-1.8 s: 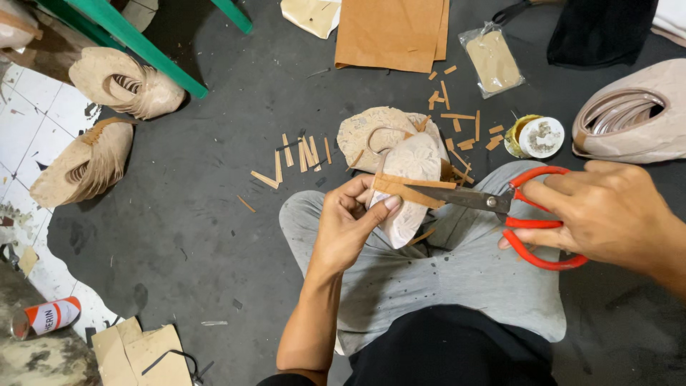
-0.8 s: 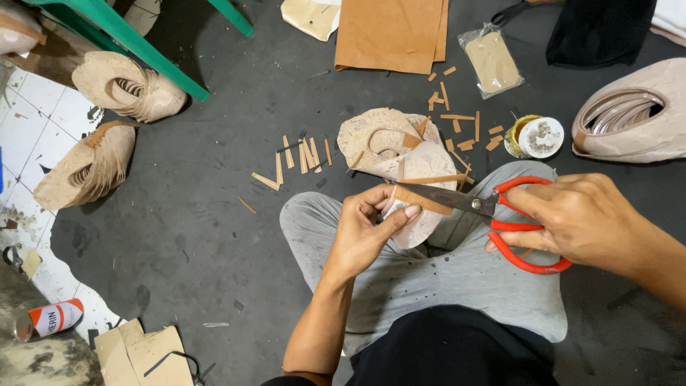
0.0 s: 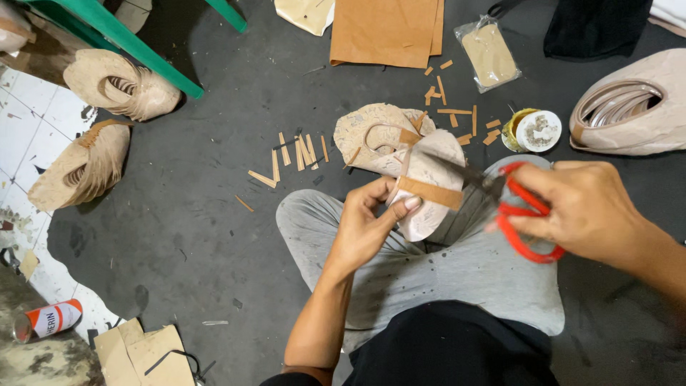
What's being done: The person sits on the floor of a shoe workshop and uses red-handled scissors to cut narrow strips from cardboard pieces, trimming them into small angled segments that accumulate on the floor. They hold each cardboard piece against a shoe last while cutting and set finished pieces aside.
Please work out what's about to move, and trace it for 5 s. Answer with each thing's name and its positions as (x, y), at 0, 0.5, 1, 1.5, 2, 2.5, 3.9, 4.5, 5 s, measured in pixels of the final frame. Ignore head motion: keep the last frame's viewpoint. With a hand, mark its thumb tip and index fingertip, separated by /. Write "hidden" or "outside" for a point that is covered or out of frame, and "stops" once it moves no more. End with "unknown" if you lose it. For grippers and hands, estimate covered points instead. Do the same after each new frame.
red-handled scissors: (495, 189) (613, 163) (608, 73) (597, 126) (484, 193) (481, 195) (504, 212) (490, 209) (484, 206)
pale pink shoe upper with tan strip: (431, 184) (539, 123) (656, 94) stops
pale pink shoe upper with tan strip: (375, 136) (375, 136) (379, 136) (351, 88) (379, 168) (381, 179) (408, 193) (416, 191) (421, 193)
left hand: (417, 202)/(418, 195) (411, 141)/(412, 125) (412, 105)/(412, 114) (354, 86)/(357, 88) (392, 182)/(380, 158) (400, 189)/(384, 164) (413, 205)/(409, 185) (426, 211)/(428, 191) (428, 212)/(428, 194)
right hand: (502, 228)/(520, 186) (565, 161)/(596, 151) (591, 88)/(626, 70) (560, 139)/(569, 148) (473, 234)/(507, 192) (481, 232)/(510, 195) (518, 257)/(539, 202) (503, 255)/(529, 202) (493, 240)/(515, 199)

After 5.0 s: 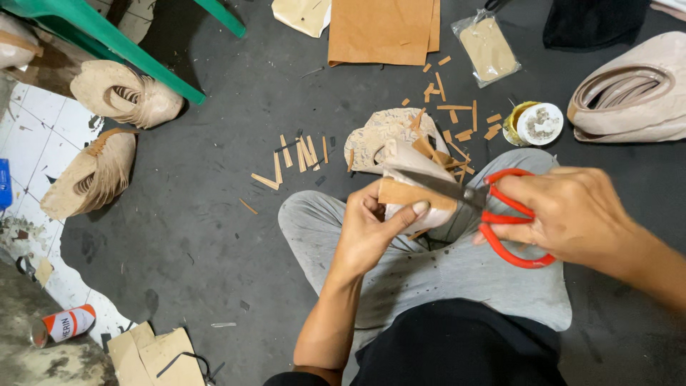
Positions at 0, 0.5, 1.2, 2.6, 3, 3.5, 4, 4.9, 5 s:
red-handled scissors: (478, 200) (490, 175) (522, 186) (493, 205) (494, 204) (485, 203) (485, 203) (596, 73) (579, 65)
pale pink shoe upper with tan strip: (416, 190) (460, 232) (405, 178) (419, 189) (419, 194) (425, 199) (425, 201) (684, 35) (660, 66)
left hand: (420, 209)/(421, 190) (415, 220)/(410, 185) (404, 194)/(402, 170) (412, 208)/(413, 202) (411, 210)/(412, 200) (418, 214)/(422, 197) (417, 209)/(420, 198) (414, 126)/(415, 117) (421, 117)/(420, 112)
right hand: (488, 235)/(508, 193) (477, 219)/(476, 198) (523, 233)/(550, 186) (511, 243)/(529, 192) (515, 242)/(527, 193) (498, 249)/(520, 189) (501, 242)/(519, 195) (597, 92)/(618, 64) (581, 87)/(604, 60)

